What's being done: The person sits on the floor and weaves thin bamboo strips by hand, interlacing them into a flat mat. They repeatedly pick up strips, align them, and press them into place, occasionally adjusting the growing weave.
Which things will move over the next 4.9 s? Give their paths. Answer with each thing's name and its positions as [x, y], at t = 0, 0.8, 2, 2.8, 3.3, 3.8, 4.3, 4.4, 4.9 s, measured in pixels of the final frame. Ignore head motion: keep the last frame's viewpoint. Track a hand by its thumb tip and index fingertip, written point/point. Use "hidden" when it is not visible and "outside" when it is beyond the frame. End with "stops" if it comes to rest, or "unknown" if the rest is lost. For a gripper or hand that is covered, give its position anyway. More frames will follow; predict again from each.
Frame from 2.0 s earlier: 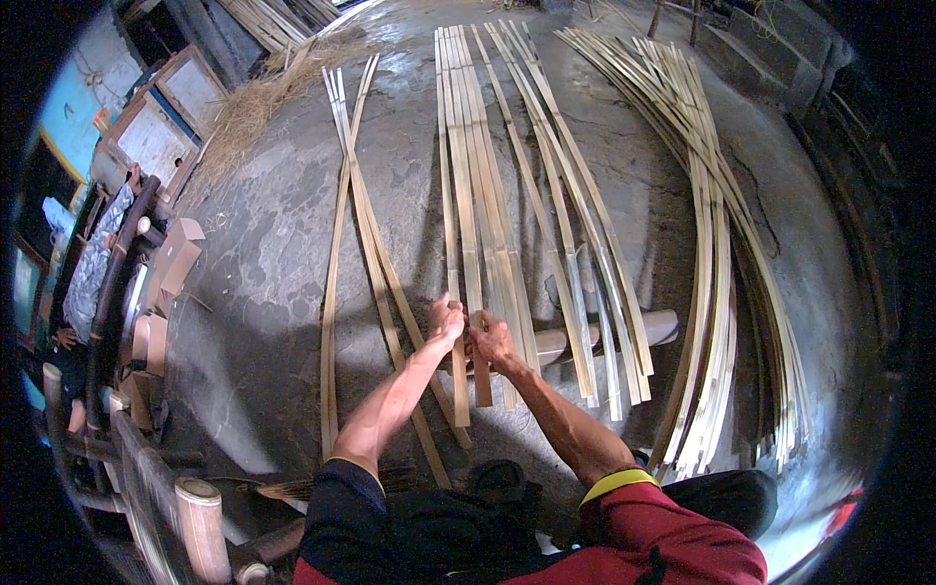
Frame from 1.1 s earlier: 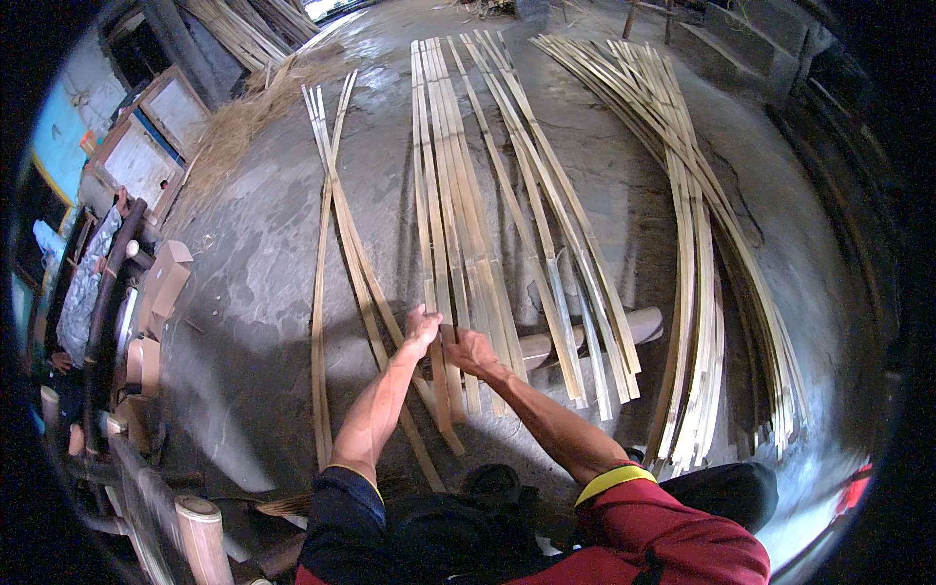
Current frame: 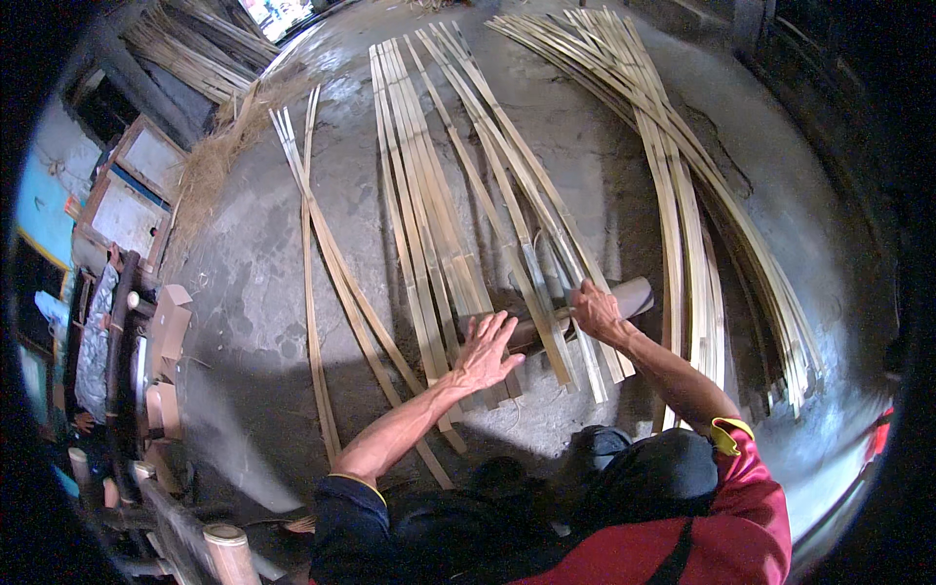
pale narrow bamboo strip: [541, 205] [557, 203] [508, 198] [445, 196] [420, 222] [416, 228] [416, 231] [416, 231] [419, 238]
left hand: [519, 357]/[511, 320] [545, 363]/[541, 324] [504, 336]/[487, 299] [437, 320]/[436, 319] [430, 307]/[430, 307] [429, 323]/[427, 321] [429, 313]/[418, 299] [436, 316]/[427, 301] [448, 331]/[441, 310]
right hand: [576, 309]/[577, 300] [599, 282]/[603, 266] [536, 289]/[542, 262] [460, 264]/[460, 246] [437, 303]/[443, 285] [436, 326]/[439, 305] [439, 345]/[440, 321] [440, 346]/[440, 325] [460, 353]/[456, 333]

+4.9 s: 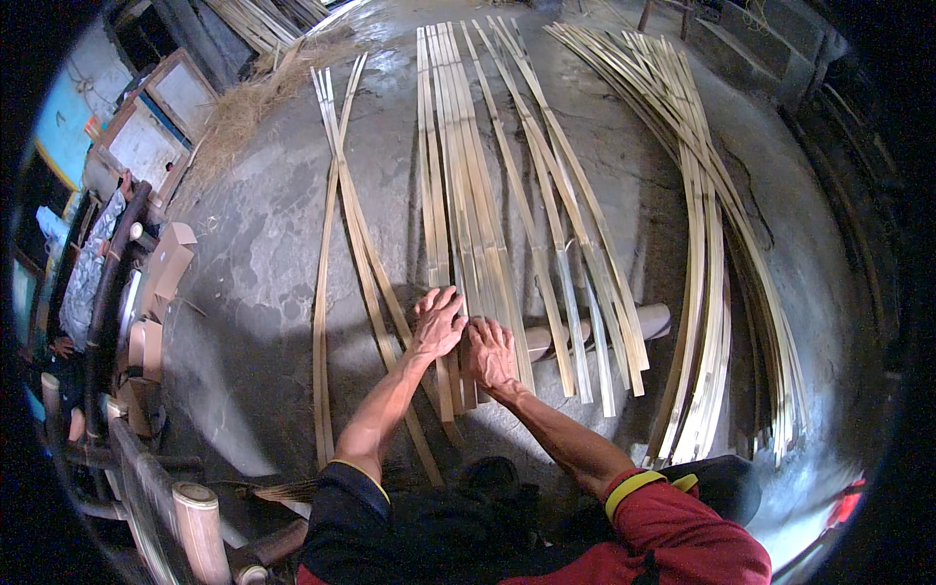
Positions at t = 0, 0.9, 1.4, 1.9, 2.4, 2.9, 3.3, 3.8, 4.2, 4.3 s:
tan bamboo strip: [572, 212] [572, 212] [572, 212] [572, 212] [582, 221] [566, 217] [555, 202] [532, 206] [527, 216] [526, 215]
left hand: [464, 320]/[460, 298] [485, 303]/[470, 283] [496, 304]/[479, 282] [497, 299]/[473, 275] [537, 348]/[525, 302] [535, 346]/[522, 303] [534, 351]/[521, 303] [532, 354]/[521, 304] [525, 352]/[518, 305] [524, 352]/[518, 305]
right hand: [473, 345]/[473, 324] [497, 353]/[502, 325] [498, 349]/[506, 324] [541, 324]/[546, 309] [592, 307]/[607, 294] [566, 276]/[571, 280] [558, 257]/[552, 254] [531, 289]/[531, 295] [525, 296]/[531, 296] [526, 298]/[533, 297]

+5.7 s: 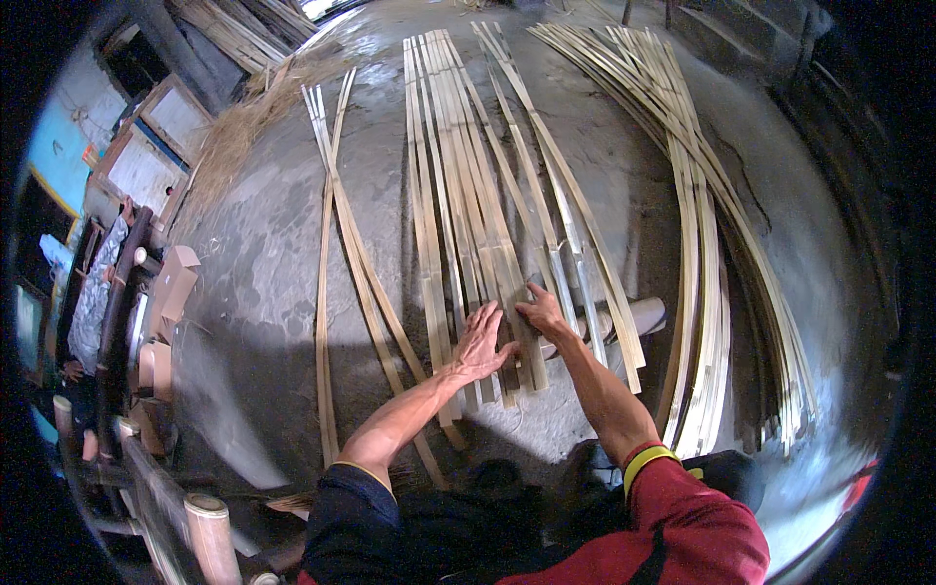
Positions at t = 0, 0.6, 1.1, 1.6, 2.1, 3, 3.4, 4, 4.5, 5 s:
left hand: [517, 346]/[502, 307] [525, 323]/[524, 321] [498, 325]/[495, 299] [516, 351]/[498, 309] [513, 357]/[495, 310] [510, 320]/[502, 317] [505, 318]/[490, 307] [503, 321]/[485, 299] [496, 323]/[488, 299] [502, 322]/[480, 295]
right hand: [515, 308]/[525, 287] [525, 272]/[529, 263] [510, 299]/[516, 293] [510, 302]/[516, 290] [512, 310]/[515, 287] [518, 310]/[525, 285] [517, 313]/[524, 287] stops

